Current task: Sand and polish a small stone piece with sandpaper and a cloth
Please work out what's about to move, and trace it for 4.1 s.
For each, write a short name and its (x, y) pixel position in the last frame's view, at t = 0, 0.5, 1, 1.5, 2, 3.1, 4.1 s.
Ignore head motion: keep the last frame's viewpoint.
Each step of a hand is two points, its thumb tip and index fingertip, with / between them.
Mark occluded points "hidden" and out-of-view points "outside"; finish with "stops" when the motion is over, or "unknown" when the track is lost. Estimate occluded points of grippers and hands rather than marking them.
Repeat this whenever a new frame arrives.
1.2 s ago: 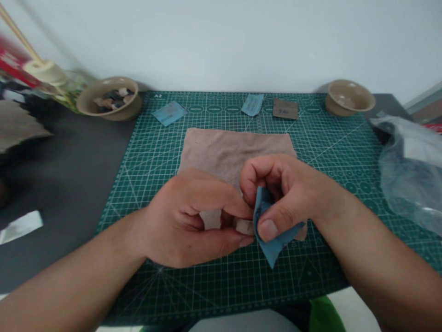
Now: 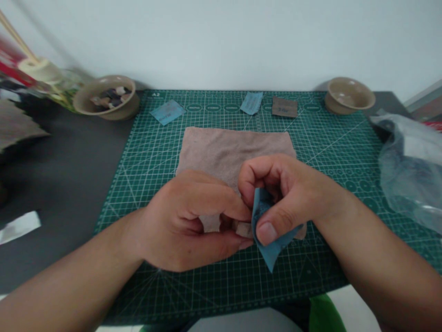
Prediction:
blue sandpaper piece: (271, 234) (271, 235) (271, 235) (271, 235) (267, 229) (250, 201) (253, 197)
left hand: (258, 239)/(245, 240) (256, 241)/(244, 241) (256, 240)/(243, 241) (257, 239)/(244, 243) (255, 233)/(244, 233) (233, 198)/(226, 209) (233, 191)/(227, 203)
right hand: (258, 243)/(253, 206) (258, 246)/(251, 208) (254, 248)/(252, 208) (261, 254)/(251, 209) (256, 240)/(252, 202) (233, 206)/(247, 192) (233, 201)/(249, 186)

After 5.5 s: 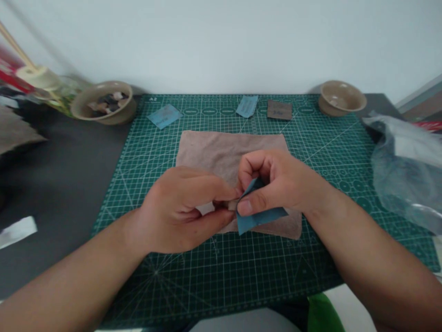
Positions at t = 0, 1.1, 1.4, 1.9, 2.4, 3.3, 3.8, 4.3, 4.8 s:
small beige stone piece: (233, 205) (233, 193) (232, 194) (231, 196) hidden hidden hidden (233, 192) (233, 206)
blue sandpaper piece: (256, 210) (255, 203) (247, 201) (254, 205) (250, 197) (246, 194) (245, 197) (254, 198) (255, 212)
left hand: (235, 201)/(233, 206) (233, 196)/(230, 202) (229, 194)/(222, 207) (231, 196)/(229, 203) (232, 197)/(231, 201) (232, 193)/(231, 199) (230, 192)/(226, 202) (234, 194)/(230, 201) (234, 199)/(232, 205)
right hand: (232, 216)/(247, 192) (229, 206)/(246, 189) (230, 203)/(245, 189) (228, 205)/(244, 189) (230, 203)/(249, 186) (229, 198)/(246, 185) (229, 197)/(247, 185) (229, 203)/(248, 186) (231, 213)/(251, 189)

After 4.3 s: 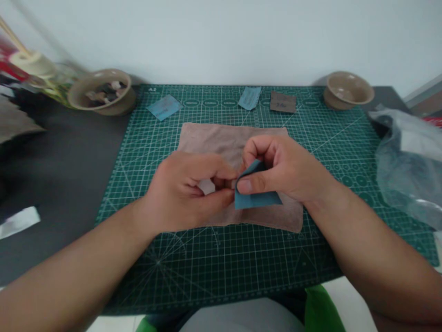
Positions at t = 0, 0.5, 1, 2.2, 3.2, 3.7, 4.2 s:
small beige stone piece: (233, 184) (232, 199) hidden (237, 225) stops
blue sandpaper piece: (253, 191) (254, 204) (245, 198) (265, 229) (266, 234) (264, 236) (262, 234)
left hand: (234, 187)/(229, 194) (233, 192)/(231, 197) (232, 197)/(220, 211) (243, 228)/(245, 227) (243, 237)/(245, 230) stops
right hand: (229, 196)/(248, 178) (230, 205)/(251, 181) (225, 212)/(246, 188) (254, 239)/(255, 201) (261, 254)/(260, 207) (253, 251)/(259, 208) (255, 255)/(259, 208)

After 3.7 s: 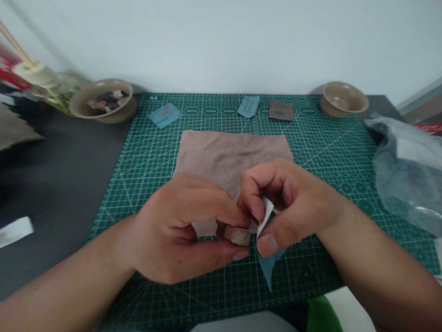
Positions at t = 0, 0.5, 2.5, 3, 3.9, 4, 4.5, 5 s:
small beige stone piece: (239, 236) (240, 236) (235, 225) (236, 222) (236, 217) (236, 216) (235, 212) (235, 216)
blue sandpaper piece: (269, 249) (266, 247) (254, 231) (253, 230) (247, 216) (254, 225) (251, 221) (260, 226)
left hand: (247, 247)/(250, 244) (248, 249)/(249, 243) (239, 223)/(236, 232) (243, 221)/(240, 229) (236, 209)/(231, 222) (240, 217)/(238, 224) (239, 213)/(234, 224) (241, 216)/(239, 220)
right hand: (258, 265)/(262, 219) (260, 270)/(263, 219) (240, 229)/(256, 211) (240, 225)/(255, 209) (238, 214)/(251, 205) (239, 220)/(254, 206) (239, 219)/(253, 206) (238, 222)/(254, 202)

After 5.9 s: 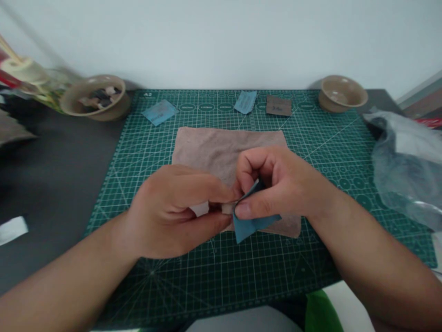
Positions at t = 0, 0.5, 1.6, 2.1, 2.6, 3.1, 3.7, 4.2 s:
small beige stone piece: (227, 208) (231, 216) (233, 228) (234, 229) (234, 229) (233, 230) (232, 226) (230, 194)
blue sandpaper piece: (251, 219) (254, 227) (259, 238) (257, 240) (256, 239) (254, 240) (252, 235) (254, 194)
left hand: (234, 203)/(232, 209) (240, 217)/(243, 218) (240, 231)/(242, 229) (239, 234)/(241, 234) (239, 233)/(242, 234) (239, 232)/(244, 237) (236, 226)/(232, 238) (229, 201)/(223, 209)
right hand: (232, 213)/(246, 197) (239, 232)/(250, 201) (248, 254)/(255, 213) (248, 253)/(255, 216) (245, 247)/(254, 216) (243, 246)/(254, 216) (238, 244)/(248, 215) (234, 190)/(246, 183)

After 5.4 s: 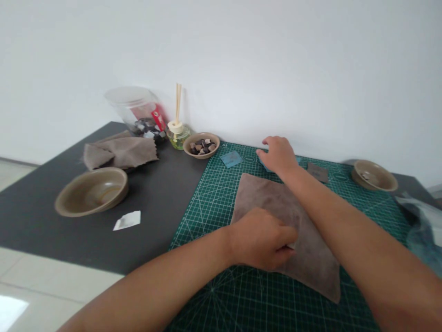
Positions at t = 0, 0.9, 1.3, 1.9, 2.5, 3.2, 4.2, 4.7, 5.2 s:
small beige stone piece: (291, 246) (288, 225) (285, 209) (288, 207) (289, 212) (288, 210) (293, 215) hidden hidden
blue sandpaper piece with printed markings: (231, 159) (306, 189) (305, 201) (312, 218) (297, 221) (290, 222) (300, 229) (299, 240) (295, 239)
left hand: (289, 254)/(281, 249) (288, 232)/(292, 231) (291, 221)/(289, 214) (293, 211)/(288, 211) (295, 214)/(291, 218) (293, 215)/(290, 219) (295, 222)/(298, 212) (297, 230)/(295, 220) (282, 229)/(288, 230)
right hand: (257, 151)/(262, 144) (301, 186)/(308, 172) (306, 196)/(310, 184) (313, 213)/(309, 194) (293, 214)/(294, 204) (288, 215)/(287, 214) (296, 214)/(299, 212) (300, 225)/(302, 218) (285, 228)/(293, 223)

